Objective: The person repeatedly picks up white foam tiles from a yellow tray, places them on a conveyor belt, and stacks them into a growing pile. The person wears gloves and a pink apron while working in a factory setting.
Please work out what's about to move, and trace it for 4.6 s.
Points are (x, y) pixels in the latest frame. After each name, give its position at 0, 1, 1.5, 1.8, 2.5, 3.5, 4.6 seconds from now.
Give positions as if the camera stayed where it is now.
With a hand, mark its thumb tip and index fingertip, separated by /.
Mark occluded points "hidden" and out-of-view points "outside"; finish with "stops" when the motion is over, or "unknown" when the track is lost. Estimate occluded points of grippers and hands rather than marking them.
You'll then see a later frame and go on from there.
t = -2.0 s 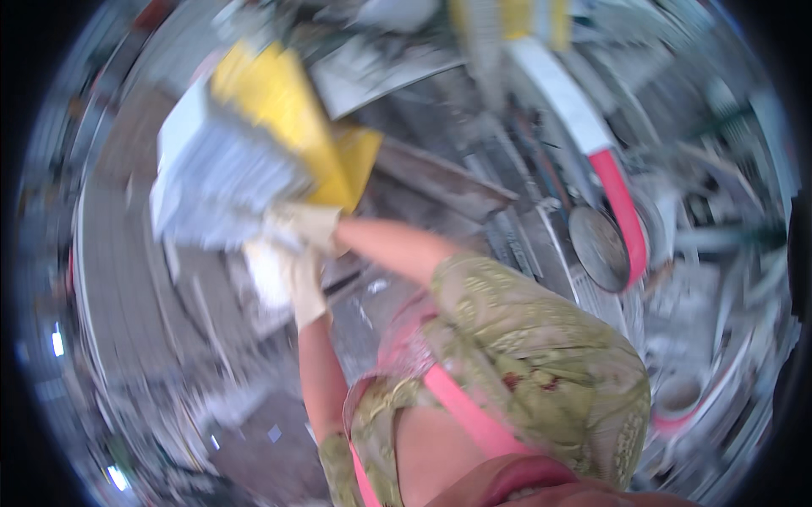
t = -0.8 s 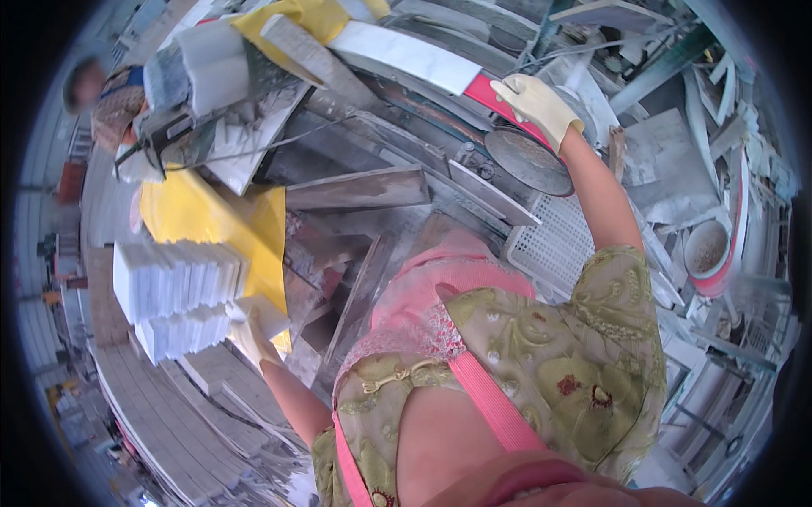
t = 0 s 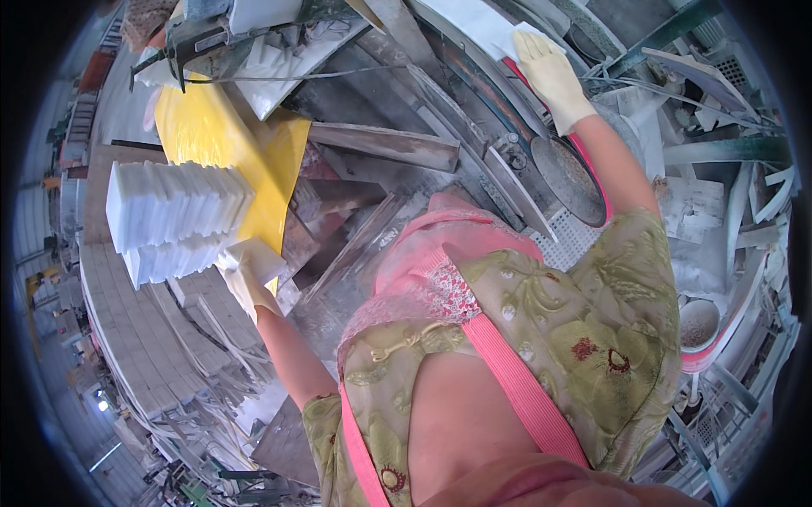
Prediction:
bunch of white tiles: (258, 261) (254, 255) (248, 242) (259, 256) (260, 262) (251, 257) (254, 257)
white square tile: (528, 46) (348, 120) (265, 232) hidden hidden hidden hidden
white square tile: hidden hidden hidden hidden (482, 25) (506, 56) (519, 65)
left hand: (246, 247)/(238, 248) (251, 248)/(246, 247) (247, 238)/(243, 243) (256, 233)/(232, 239) (252, 252)/(232, 265) (243, 253)/(224, 257) (246, 244)/(237, 255)
right hand: (522, 62)/(518, 35) (355, 109)/(356, 112) (262, 250)/(261, 228) (273, 289)/(260, 243) (441, 6)/outside (486, 57)/(493, 46) (537, 90)/(520, 58)

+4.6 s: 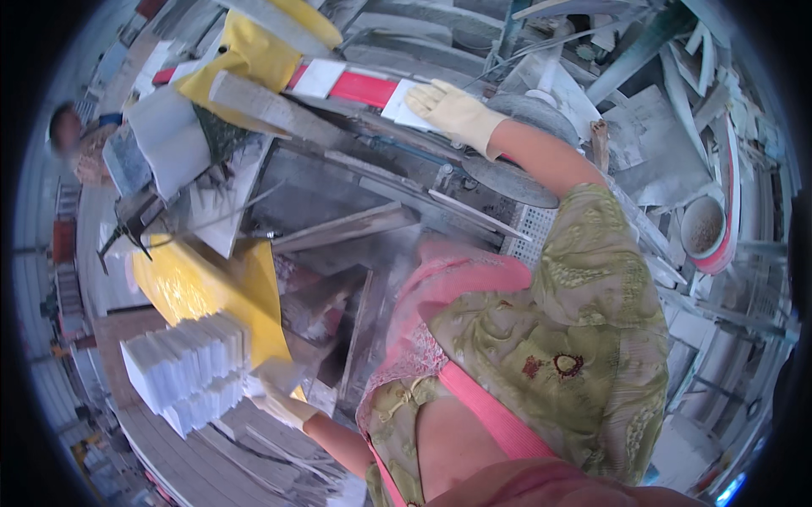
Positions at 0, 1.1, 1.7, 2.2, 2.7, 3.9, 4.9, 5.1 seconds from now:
white square tile: (412, 105) (283, 277) hidden hidden hidden hidden hidden hidden
white square tile: (318, 79) (318, 79) (318, 79) (335, 84) (379, 100) (364, 111) hidden hidden
left hand: (261, 370)/(259, 381) (262, 361)/(262, 377) (270, 360)/(244, 391) (271, 374)/(253, 399) (269, 372)/(252, 397) (268, 356)/(250, 379) (261, 353)/(239, 371) (271, 347)/(245, 364)
right hand: (440, 118)/(409, 99) (282, 272)/(288, 266) (296, 349)/(278, 333) (324, 90)/(324, 71) (370, 97)/(358, 84) (354, 103)/(361, 111) (275, 333)/(260, 335) (273, 343)/(251, 351)

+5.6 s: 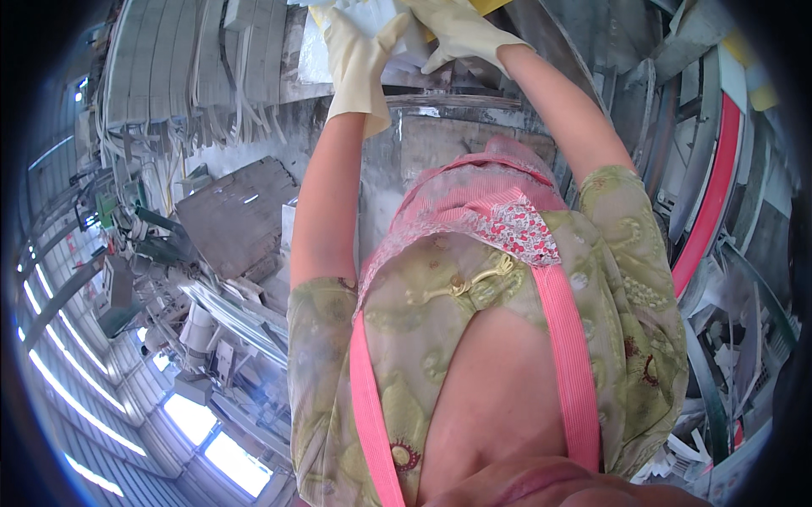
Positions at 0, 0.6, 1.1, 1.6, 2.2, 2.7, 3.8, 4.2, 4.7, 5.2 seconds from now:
bunch of white tiles: (387, 30) (385, 22) (419, 14) (423, 8) (390, 38) (372, 37) (374, 50) (372, 51) (378, 51) (381, 39)
left hand: (397, 17)/outside (411, 24)/(343, 7) (433, 13)/(357, 3) (442, 17)/(366, 1) (409, 40)/(362, 3) (391, 52)/(326, 17) (349, 64)/(332, 64) (346, 65)/(329, 68) (348, 60)/(329, 68) (402, 60)/(320, 24)
right hand: (428, 67)/outside (421, 53)/(398, 4) (456, 47)/(429, 9) (449, 49)/(437, 13) (413, 77)/(417, 48) (364, 10)/(352, 6) (361, 11)/(362, 13) (342, 2)/(344, 14) (340, 8)/(339, 8) (387, 24)/(343, 14)

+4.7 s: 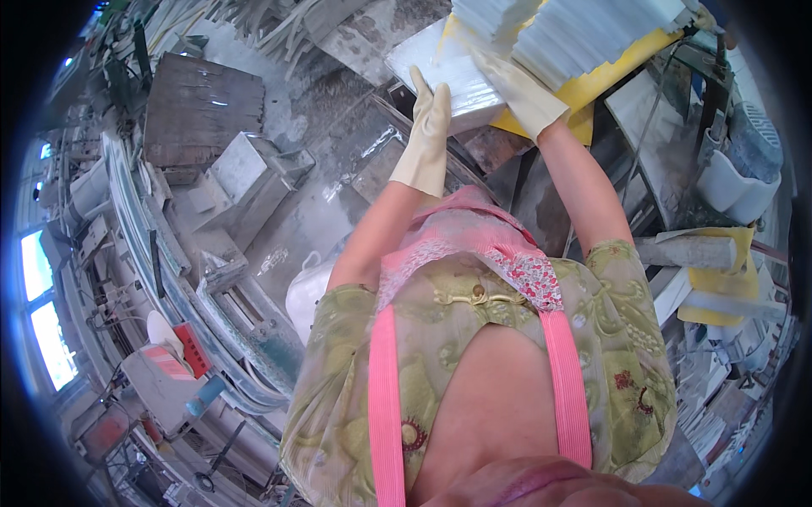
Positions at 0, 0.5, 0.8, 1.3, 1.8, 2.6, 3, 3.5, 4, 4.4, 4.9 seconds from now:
bunch of white tiles: (466, 96) (473, 88) (465, 88) (467, 82) (268, 65) outside outside stops
left hand: (449, 86)/(415, 70) (477, 120)/(458, 39) (469, 114)/(449, 55) (464, 112)/(441, 64) (266, 77)/(248, 63) outside outside outside outside outside outside
right hand: (487, 47)/(477, 41) (484, 80)/(468, 43) (483, 85)/(465, 46) (539, 108)/(535, 97) (379, 41)/(387, 29) (368, 22)/(376, 24) (371, 38)/(380, 43) (357, 38)/(365, 44) (355, 22)/(363, 27) outside outside

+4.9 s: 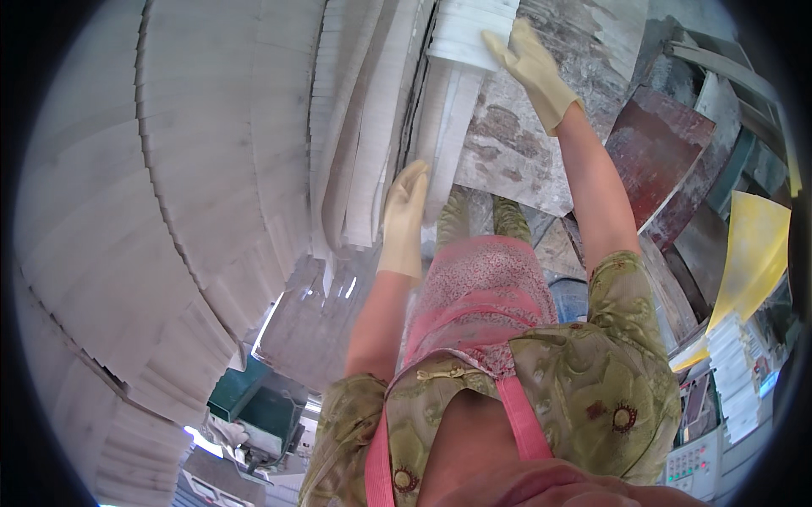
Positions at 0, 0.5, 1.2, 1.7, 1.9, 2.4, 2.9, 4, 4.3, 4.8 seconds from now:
left hand: (425, 176)/(424, 164) (432, 173)/(425, 163) (423, 209)/(419, 201) (422, 213)/(418, 208) (420, 218)/(416, 210) (424, 236)/(411, 223) (423, 226)/(419, 210) (470, 234)/(461, 226) (522, 263)/(510, 249) (632, 361)/(633, 352)
right hand: (478, 33)/(494, 7) (438, 48)/outside (494, 39)/(516, 23) (509, 23)/(522, 11) (545, 96)/(549, 83) (562, 231)/(555, 238) (596, 270)/(585, 271) (559, 333)/(556, 332) (567, 332)/(570, 326) (614, 358)/(613, 346)

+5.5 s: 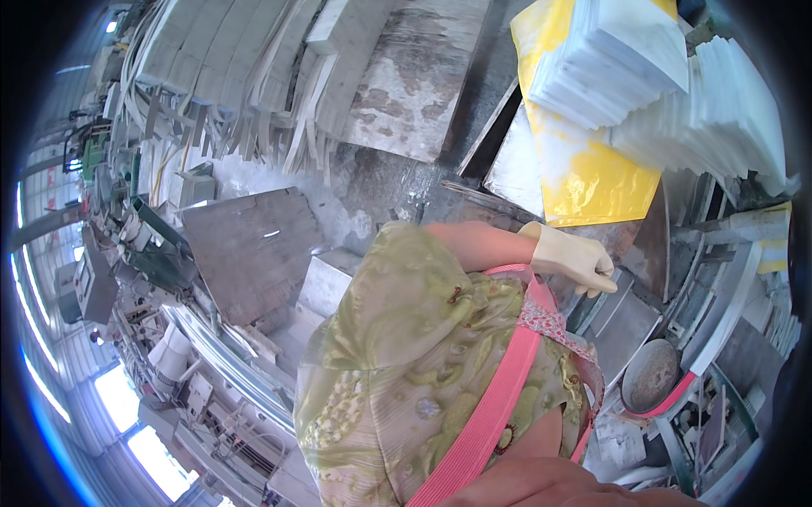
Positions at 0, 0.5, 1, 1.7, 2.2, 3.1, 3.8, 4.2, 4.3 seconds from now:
left hand: (612, 292)/(591, 294) (661, 287)/(648, 290) (677, 312)/(669, 306) (628, 210)/(636, 185) (622, 212)/(631, 183) (620, 208)/(628, 177) (618, 201)/(623, 169) (611, 186)/(621, 158) (610, 187)/(620, 160)
right hand: (594, 342)/(589, 336) (681, 325)/(679, 313) (689, 354)/(699, 358) (679, 346)/(689, 356) (676, 350)/(687, 361) (668, 360)/(686, 372) stops

